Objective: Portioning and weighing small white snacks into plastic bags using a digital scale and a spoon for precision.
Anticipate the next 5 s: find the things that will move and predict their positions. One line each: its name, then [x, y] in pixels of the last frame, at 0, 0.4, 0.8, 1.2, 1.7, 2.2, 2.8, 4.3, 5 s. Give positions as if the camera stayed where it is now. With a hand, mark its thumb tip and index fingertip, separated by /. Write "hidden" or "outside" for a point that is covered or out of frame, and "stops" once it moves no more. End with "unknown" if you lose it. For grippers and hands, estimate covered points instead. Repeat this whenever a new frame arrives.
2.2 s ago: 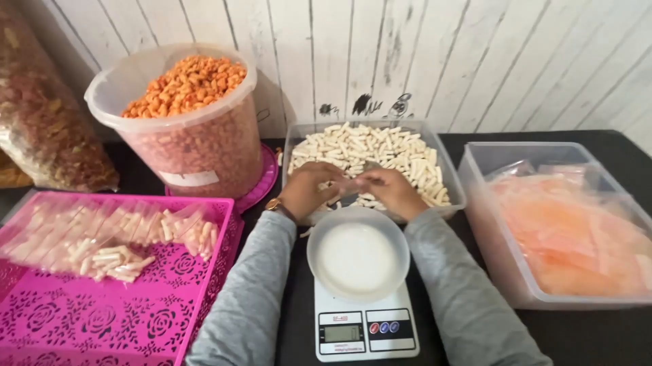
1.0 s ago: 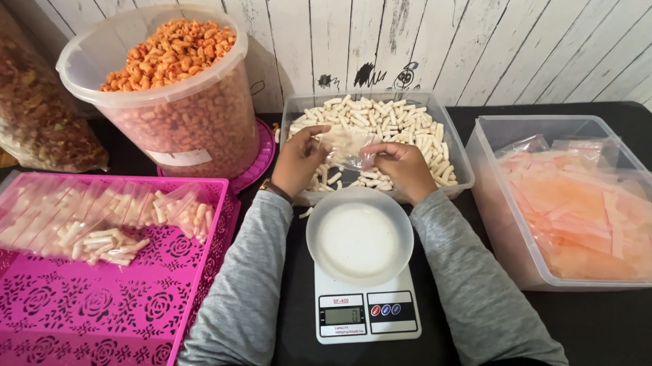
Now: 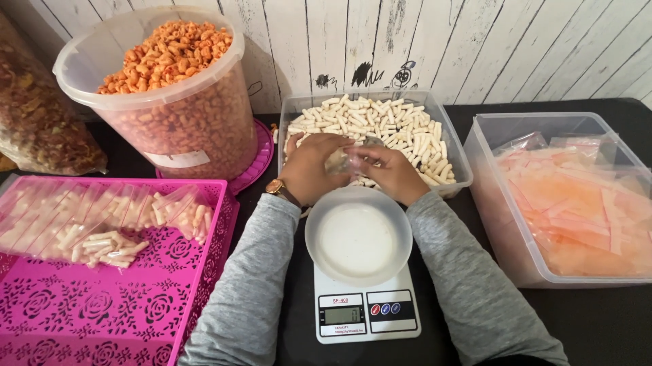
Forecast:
small clear zip bag: [343, 161] [322, 148] [320, 149] [322, 150] [322, 151] [322, 153] [322, 153] [328, 159] [330, 160]
metal spoon: [384, 153] [386, 158] [381, 158] [377, 161] [380, 152] [411, 146] [395, 159] [382, 155] [368, 152]
left hand: [349, 180]/[351, 143] [336, 160]/[322, 126] [336, 162]/[323, 129] [336, 164]/[325, 132] [337, 166]/[325, 133] [336, 167]/[326, 135] [335, 168]/[325, 134] [337, 172]/[327, 141] [336, 175]/[329, 144]
right hand: [354, 164]/[351, 146] [396, 182]/[407, 178] [404, 167]/[404, 165] [400, 162]/[403, 159] [414, 158]/[412, 158] [446, 121]/[432, 131] [424, 135]/[415, 139] [430, 143]/[413, 146] [428, 138]/[412, 142]

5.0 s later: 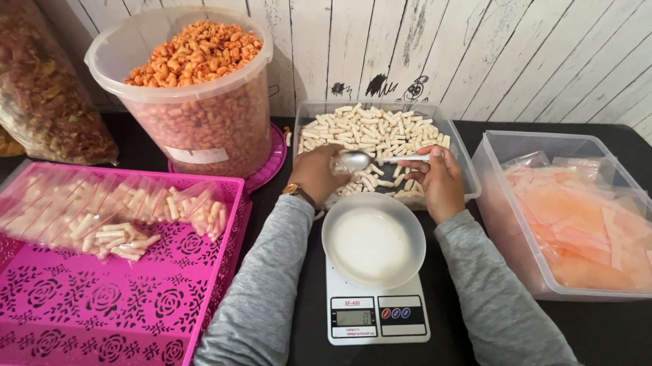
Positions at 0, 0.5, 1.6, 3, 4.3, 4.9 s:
small clear zip bag: [342, 166] [330, 156] [334, 159] [323, 149] [336, 160] [343, 164]
metal spoon: [382, 160] [385, 156] [397, 167] [401, 162] [406, 160] [409, 164]
left hand: [348, 180]/[342, 150] [351, 151]/[326, 132] [357, 176]/[339, 135] [350, 156]/[321, 120] [362, 180]/[339, 130] [365, 182]/[345, 155]
right hand: [441, 150]/[425, 153] [414, 157]/[401, 149] [442, 150]/[429, 157] [438, 146]/[423, 155] [454, 144]/[441, 154] [455, 143]/[439, 156]

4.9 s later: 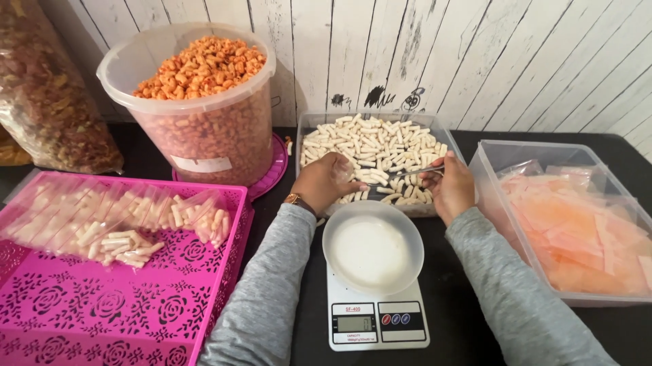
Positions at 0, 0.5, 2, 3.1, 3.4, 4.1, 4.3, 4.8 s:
small clear zip bag: [344, 173] [344, 173] [339, 169] [341, 169] [334, 162] [335, 164] [336, 166] [341, 169]
metal spoon: [407, 173] [407, 175] [386, 136] [373, 152] [399, 148] [389, 179] [396, 168] [389, 148]
left hand: [365, 190]/[346, 164] [365, 193]/[344, 165] [357, 184]/[338, 161] [356, 182]/[325, 136] [343, 173]/[322, 134] [356, 168]/[328, 137] [356, 172]/[329, 136] [362, 180]/[331, 136]
right hand: [452, 153]/[437, 165] [451, 152]/[436, 166] [441, 115]/[420, 125] [423, 155]/[410, 154] [447, 147]/[435, 147] [430, 159]/[420, 163] [442, 156]/[434, 159] [441, 148]/[431, 148]

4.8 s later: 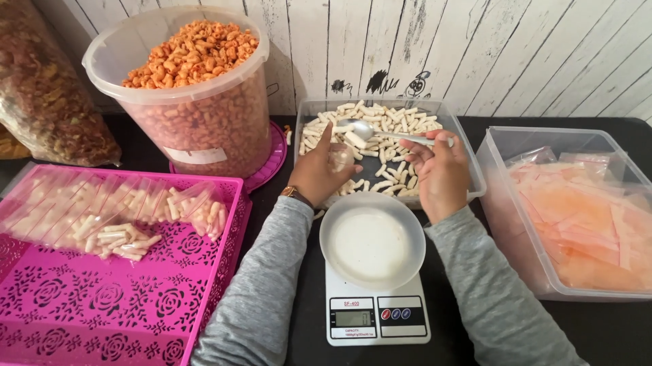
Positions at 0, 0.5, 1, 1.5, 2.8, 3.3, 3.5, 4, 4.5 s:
small clear zip bag: [340, 159] [339, 156] [348, 164] [346, 155] [344, 167] [334, 153] [325, 148] [318, 146] [334, 151]
metal spoon: [390, 135] [385, 138] [380, 148] [384, 141] [382, 158] [404, 131] [398, 152] [384, 167] [398, 145]
left hand: [362, 170]/[329, 124] [360, 170]/[318, 118] [343, 170]/[345, 138] [350, 159]/[340, 140] [366, 187]/[354, 153] [349, 162]/[338, 132] [341, 153]/[323, 124] [335, 144]/[307, 113] [352, 159]/[318, 114]
right hand: [446, 134]/[435, 135] [441, 135]/[430, 138] [418, 141]/[408, 148] [430, 135]/[414, 139] [419, 146]/[410, 148] [463, 130]/[442, 131] [442, 142]/[420, 147] [426, 149]/[410, 155] [451, 137]/[438, 143]

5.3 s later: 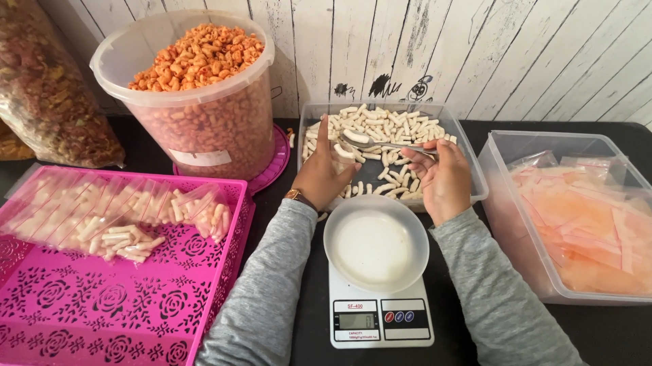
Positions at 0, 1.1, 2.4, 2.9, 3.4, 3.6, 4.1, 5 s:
small clear zip bag: [342, 159] [343, 162] [361, 180] [362, 179] [368, 179] [365, 181] [395, 184] [378, 233]
metal spoon: [388, 144] [404, 165] hidden hidden hidden hidden hidden [396, 184]
left hand: [359, 167]/[323, 116] [362, 180]/[345, 139] [369, 188]/[372, 173] [359, 168]/[362, 164] [361, 170]/[361, 165] [358, 170]/[357, 165] [343, 203]/[330, 198] [335, 186]/[328, 186]
right hand: [445, 141]/[433, 148] [422, 162]/[420, 169] [376, 178]/[376, 169] [378, 176]/[380, 164] [378, 173]/[378, 169] [379, 171]/[378, 164] [412, 167]/[410, 158] [423, 187]/[424, 165]

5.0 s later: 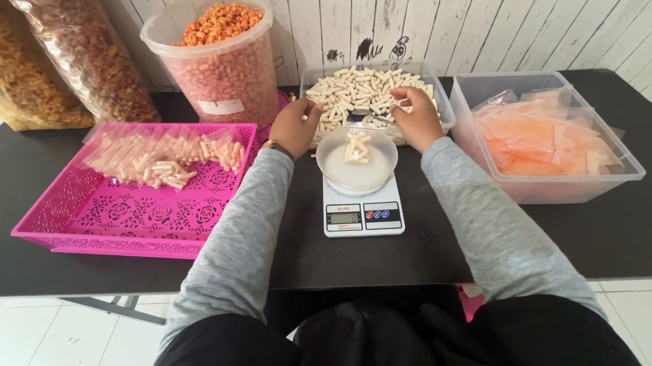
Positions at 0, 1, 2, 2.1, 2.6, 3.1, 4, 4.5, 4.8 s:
small clear zip bag: [358, 146] [357, 145] [377, 101] [388, 93] [407, 130] stops
left hand: [321, 107]/[317, 113] [318, 120]/[317, 126] [332, 117]/[321, 100] [323, 120]/[312, 109] [299, 170]/[300, 157] [371, 213]/[306, 173] [371, 206]/[303, 165] [377, 216]/[312, 157] [363, 202]/[304, 163]
right hand: [392, 110]/[392, 93] [369, 127]/[371, 123] [394, 83]/[393, 77] [407, 79]/[408, 75] [422, 134]/[432, 120] [412, 159]/[411, 154] [414, 159]/[411, 154] [413, 159]/[410, 154] [407, 162]/[403, 158]

